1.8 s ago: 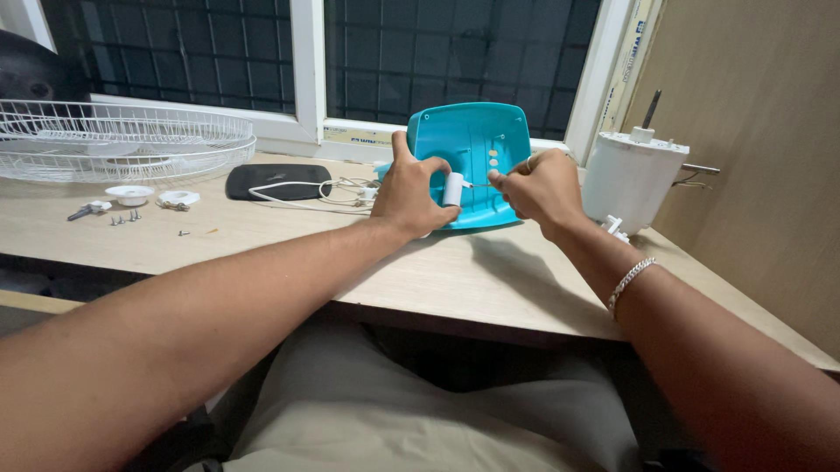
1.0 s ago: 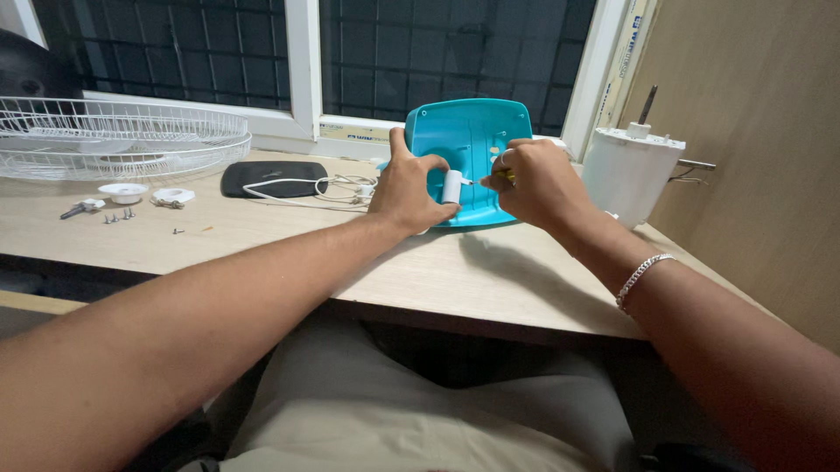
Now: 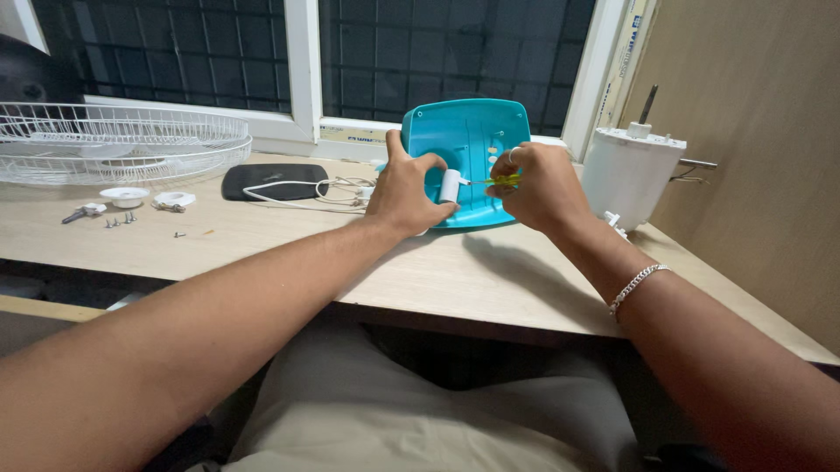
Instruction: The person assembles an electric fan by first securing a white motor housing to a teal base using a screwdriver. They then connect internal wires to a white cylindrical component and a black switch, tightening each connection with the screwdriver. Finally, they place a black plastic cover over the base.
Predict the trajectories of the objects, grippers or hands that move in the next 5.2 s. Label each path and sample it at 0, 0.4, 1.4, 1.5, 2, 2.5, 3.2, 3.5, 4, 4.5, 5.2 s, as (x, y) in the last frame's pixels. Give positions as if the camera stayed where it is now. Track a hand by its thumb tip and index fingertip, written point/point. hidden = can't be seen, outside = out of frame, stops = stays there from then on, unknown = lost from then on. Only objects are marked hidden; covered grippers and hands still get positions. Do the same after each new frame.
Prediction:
teal plastic fan base: (466, 160) (471, 161) (464, 163) (464, 163) (460, 162) (476, 164) (485, 165) stops
yellow-handled screwdriver: (503, 181) (505, 180) (496, 181) (497, 182) (512, 171) (502, 188) (493, 199) (492, 198) (497, 189) (479, 199) (482, 196)
white cylindrical capacitor: (450, 186) (452, 196) (452, 196) (452, 196) (452, 196) (464, 192) (472, 182) (474, 180) stops
white and yellow wires: (341, 197) (341, 197) (341, 197) (341, 197) (341, 197) (341, 197) (428, 238) (429, 238) (428, 211) (425, 228) (425, 216)
left hand: (451, 211)/(441, 170) (448, 169)/(414, 99) (407, 186)/(408, 148) (407, 186)/(408, 149) (426, 165)/(416, 151) (433, 143)/(435, 153) (442, 146)/(438, 158) (442, 149)/(434, 154) (438, 151)/(436, 153) (427, 138)/(439, 160) (427, 139)/(440, 162)
right hand: (489, 193)/(493, 172) (494, 190)/(493, 174) (486, 175)/(496, 188) (489, 174)/(496, 194) (516, 166)/(504, 190) (480, 192)/(482, 198) (474, 188)/(472, 196) (470, 190)/(468, 195) (467, 182)/(463, 186) (453, 215)/(455, 211) (450, 206)/(454, 197)

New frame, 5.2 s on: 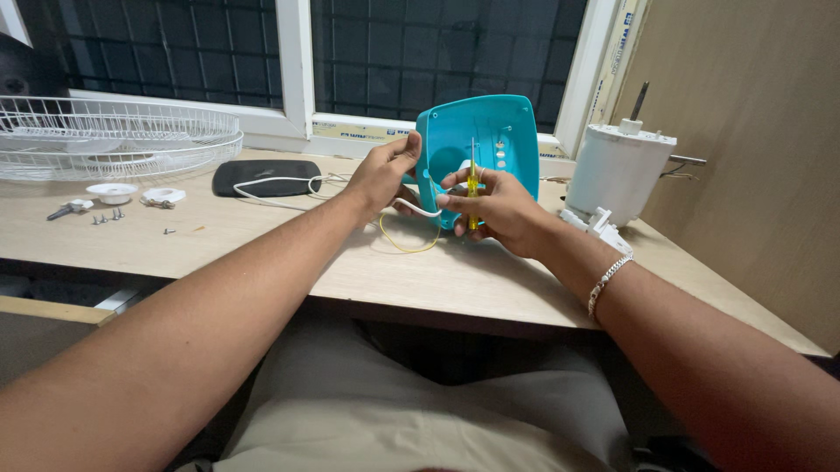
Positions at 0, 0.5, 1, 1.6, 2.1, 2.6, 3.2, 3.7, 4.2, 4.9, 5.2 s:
teal plastic fan base: (476, 159) (476, 158) (478, 159) (479, 159) (480, 161) (478, 162) (478, 162) (478, 162) (474, 161) (476, 159) (457, 161)
yellow-handled screwdriver: (472, 189) (468, 186) (489, 165) (489, 155) (523, 140) (484, 149) (458, 176) (456, 170) (527, 130) (541, 135) (558, 134)
white cylindrical capacitor: (466, 168) (470, 167) hidden hidden (464, 186) stops
white and yellow wires: (415, 210) (415, 208) (418, 189) (420, 170) (422, 177) (424, 178) (422, 170) (416, 170) (417, 172) (414, 170) (398, 182)
left hand: (416, 132)/(430, 155) (417, 134)/(430, 158) (417, 131)/(427, 165) (400, 124)/(415, 173) (420, 140)/(396, 178) (423, 151)/(399, 168) (419, 147)/(399, 167) (409, 149)/(409, 154) (420, 144)/(406, 145) (440, 175)/(411, 136) (394, 159)/(388, 134)
right hand: (440, 200)/(444, 190) (438, 195)/(443, 194) (457, 164)/(462, 171) (461, 157)/(469, 164) (488, 142)/(490, 148) (457, 156)/(474, 147) (437, 190)/(439, 184) (437, 190)/(442, 170) (507, 120)/(503, 135) (524, 123)/(513, 144) (536, 155)/(540, 171)

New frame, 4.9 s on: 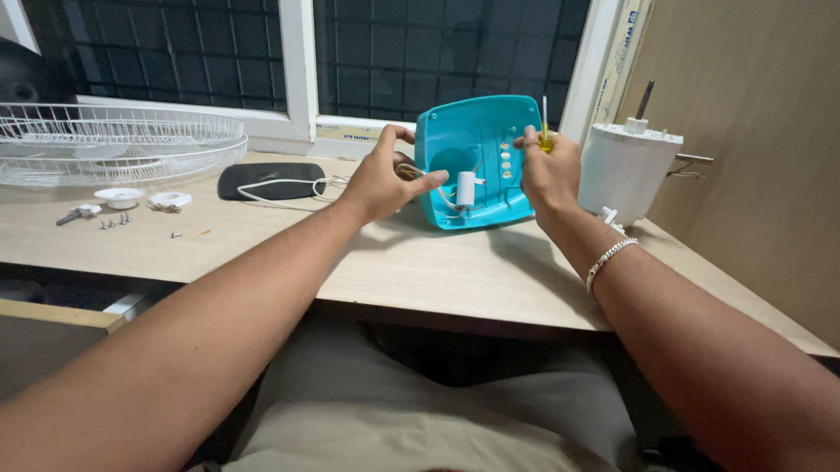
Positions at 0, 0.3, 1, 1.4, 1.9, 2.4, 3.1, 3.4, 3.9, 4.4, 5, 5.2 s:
teal plastic fan base: (479, 161) (460, 164) (427, 165) (427, 165) (427, 165) (427, 165) (427, 163) (428, 162) (423, 163) stops
yellow-handled screwdriver: (545, 136) (561, 135) (574, 187) (556, 142) (506, 137) (497, 160) (532, 146) (532, 155) (523, 158) stops
white and yellow wires: (417, 173) (402, 186) (348, 177) stops
black switch block: (576, 224) (576, 224) (570, 227) (512, 157) (475, 141) (475, 151) (470, 161) (467, 162) stops
left hand: (443, 178)/(415, 139) (397, 162)/(391, 137) (362, 123)/(341, 105) (474, 163)/(475, 152) (482, 173)/(476, 141) (465, 171)/(470, 155) (465, 180)/(467, 168) (464, 182)/(466, 171) (460, 182)/(465, 173) (455, 183)/(462, 175) stops
right hand: (528, 125)/(516, 146) (539, 157)/(544, 172) (573, 211)/(582, 204) (534, 144)/(527, 149) (489, 133)/(490, 145) (469, 162)/(484, 154) (503, 140)/(516, 154) (503, 154)/(518, 156) (496, 165)/(507, 168) stops

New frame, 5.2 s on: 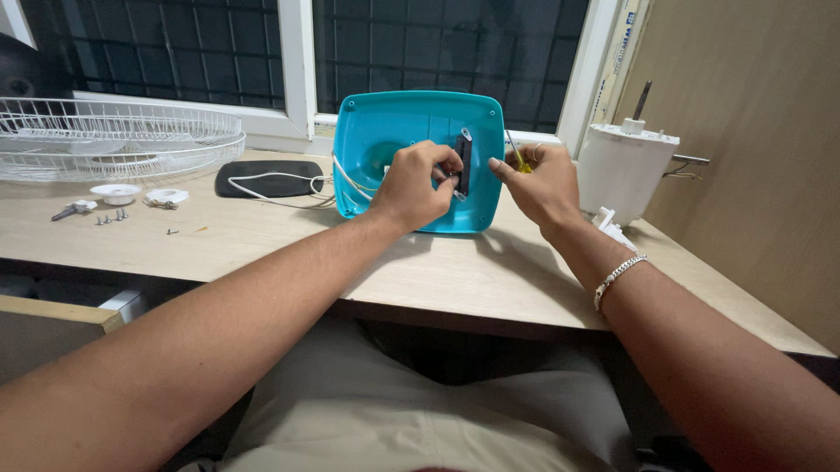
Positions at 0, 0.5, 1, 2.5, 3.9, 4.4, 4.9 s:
yellow-handled screwdriver: (518, 159) (509, 183) hidden (496, 215) stops
right hand: (491, 167)/(505, 167) (469, 200)/(503, 184) (459, 207)/(476, 221) (463, 200)/(479, 206) (465, 177)/(480, 203) stops

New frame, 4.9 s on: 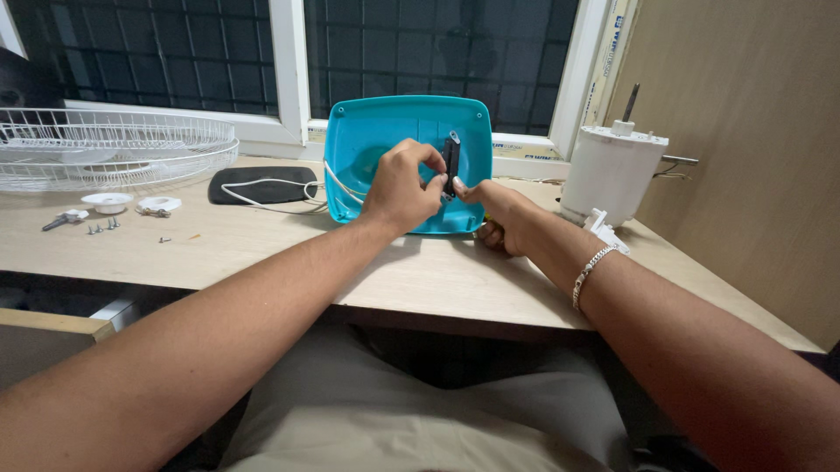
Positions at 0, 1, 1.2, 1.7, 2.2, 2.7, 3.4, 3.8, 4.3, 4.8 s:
yellow-handled screwdriver: (486, 219) (486, 221) (486, 221) (494, 215) (529, 184) (328, 185) (437, 176) (494, 149) (511, 142) (493, 167)
left hand: (438, 179)/(440, 173) (439, 174)/(445, 166) (429, 156)/(436, 153) (320, 169)/(320, 154) (144, 219)/(139, 203) (179, 239)/(167, 235) (392, 187)/(397, 184) (443, 164)/(445, 152) (425, 134)/(425, 124) (426, 131)/(414, 76)
right hand: (453, 180)/(475, 209) (456, 181)/(473, 210) (456, 182)/(474, 212) (464, 182)/(476, 213) (488, 147)/(502, 165) (285, 219)/(311, 218) (397, 196)/(396, 184) (452, 169)/(453, 158) (480, 145)/(478, 143) (466, 180)/(457, 170)

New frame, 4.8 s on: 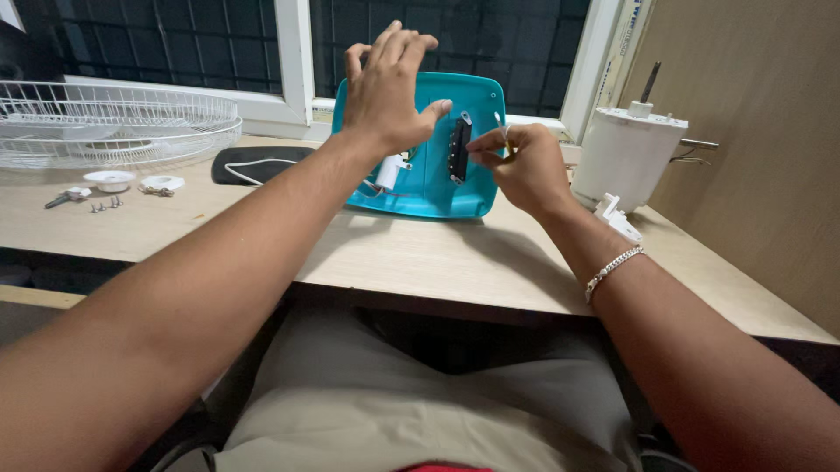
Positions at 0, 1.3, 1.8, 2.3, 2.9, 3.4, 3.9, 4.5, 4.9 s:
teal plastic fan base: (419, 144) (417, 145) (416, 145) (420, 147) (419, 144) (418, 143) (411, 152) (388, 153) (385, 159)
yellow-handled screwdriver: (508, 144) (502, 102) (491, 109) (483, 112) (540, 92) (548, 112) (534, 91) (511, 125) (539, 96)
black switch block: (459, 148) (460, 153) (459, 154) (459, 155) (460, 147) (458, 143) (453, 153) (437, 149) (435, 153)
left hand: (439, 106)/(427, 46) (467, 148)/(450, 72) (464, 149)/(450, 80) (464, 146)/(454, 78) (469, 148)/(453, 76) (468, 145)/(450, 82) (462, 154)/(441, 78) (450, 153)/(414, 64) (448, 159)/(416, 68)
right hand: (479, 158)/(470, 147) (477, 113)/(475, 105) (470, 117)/(475, 108) (467, 110)/(480, 108) (524, 98)/(562, 31) (555, 119)/(558, 83) (524, 83)/(539, 69) (477, 101)/(500, 89) (494, 85)/(564, 59)

